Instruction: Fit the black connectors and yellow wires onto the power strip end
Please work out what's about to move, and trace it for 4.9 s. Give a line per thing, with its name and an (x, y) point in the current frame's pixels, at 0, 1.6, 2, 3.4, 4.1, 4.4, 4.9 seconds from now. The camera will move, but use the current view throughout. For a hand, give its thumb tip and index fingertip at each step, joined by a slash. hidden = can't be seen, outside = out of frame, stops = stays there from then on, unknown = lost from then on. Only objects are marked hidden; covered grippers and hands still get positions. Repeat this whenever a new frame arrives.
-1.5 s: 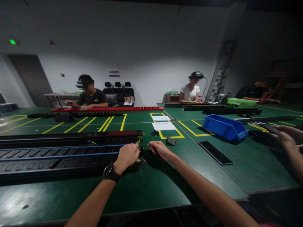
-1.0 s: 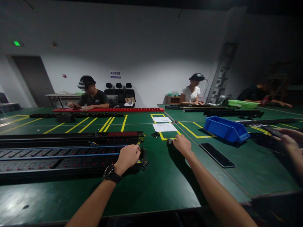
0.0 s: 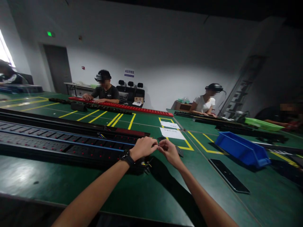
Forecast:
black connector block: (179, 152) (179, 152) (179, 152) (177, 147) (158, 145) (153, 144) (150, 144)
left hand: (158, 145)/(157, 146) (144, 140)/(144, 141) (145, 140)/(146, 140) (146, 141)/(148, 141) stops
right hand: (157, 147)/(160, 145) (151, 142)/(146, 141) unknown

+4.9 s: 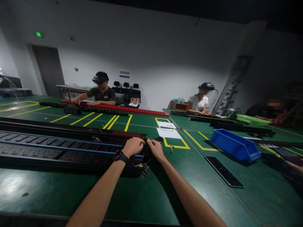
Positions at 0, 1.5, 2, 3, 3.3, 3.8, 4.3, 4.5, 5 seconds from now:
short yellow wire: (172, 149) (165, 141) (171, 146) (165, 147) (163, 147) (160, 149) (161, 145) (162, 148) (158, 143)
right hand: (148, 140)/(147, 145) (167, 141)/(165, 138) (173, 144)/(173, 144) unknown

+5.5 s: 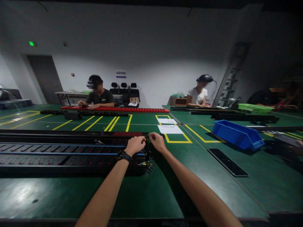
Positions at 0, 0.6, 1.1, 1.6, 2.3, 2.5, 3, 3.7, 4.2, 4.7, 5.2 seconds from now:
black connector block: (147, 146) (147, 146) (148, 145) (174, 140) (176, 141) stops
black connector block: (147, 156) (147, 156) (147, 156) (147, 156) (147, 156) (147, 156) (149, 154) (167, 142) stops
left hand: (144, 142)/(145, 141) (144, 142)/(147, 142) (144, 142)/(147, 142) (144, 141)/(146, 141) (143, 141)/(143, 141) (141, 141)/(142, 141) (142, 135)/(141, 139) (149, 146)/(148, 145) (147, 150)/(147, 148) (143, 143)/(143, 142) (144, 136)/(145, 134)
right hand: (151, 138)/(149, 135) (153, 136)/(153, 136) (149, 140)/(149, 140) (178, 138)/(176, 140) (174, 138)/(178, 142) (169, 136)/(170, 137) (152, 147)/(150, 144) (165, 145)/(169, 142) (166, 145)/(168, 143) stops

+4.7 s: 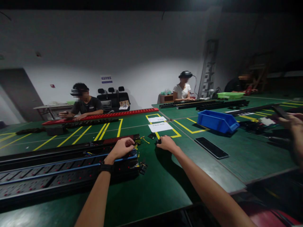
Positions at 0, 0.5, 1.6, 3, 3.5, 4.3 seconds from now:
black connector block: (143, 168) (143, 168) (159, 144) (158, 144) (158, 148) (158, 148)
left hand: (133, 147)/(134, 145) (133, 139)/(134, 137) (134, 140)/(134, 138) (143, 145)/(146, 144) (134, 147)/(134, 150) (131, 148)/(132, 150)
right hand: (158, 144)/(161, 142) (158, 144)/(161, 143) (163, 144)/(165, 147) (155, 141)/(153, 143) (141, 158)/(140, 159) (138, 161)/(140, 162)

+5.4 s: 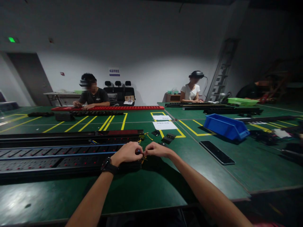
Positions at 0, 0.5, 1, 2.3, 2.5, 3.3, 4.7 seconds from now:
left hand: (142, 155)/(143, 156) (142, 158)/(143, 158) (141, 156)/(142, 159) (139, 156)/(140, 158) (139, 156)/(139, 157) stops

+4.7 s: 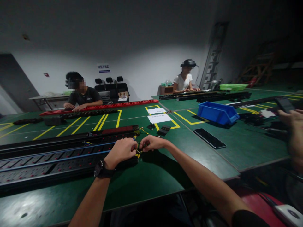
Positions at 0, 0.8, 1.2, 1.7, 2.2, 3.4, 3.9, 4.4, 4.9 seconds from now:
left hand: (134, 150)/(134, 151) (133, 151)/(134, 154) (134, 150)/(134, 154) (134, 150)/(134, 153) (139, 151)/(142, 154) (138, 149)/(137, 151) (135, 143)/(133, 145) stops
right hand: (145, 152)/(140, 150) (142, 154)/(140, 152) (143, 154)/(141, 151) (143, 154)/(141, 153) (144, 149)/(141, 147) (146, 155)/(143, 151) (143, 156)/(143, 148) (137, 154)/(142, 155) (135, 151)/(139, 152)

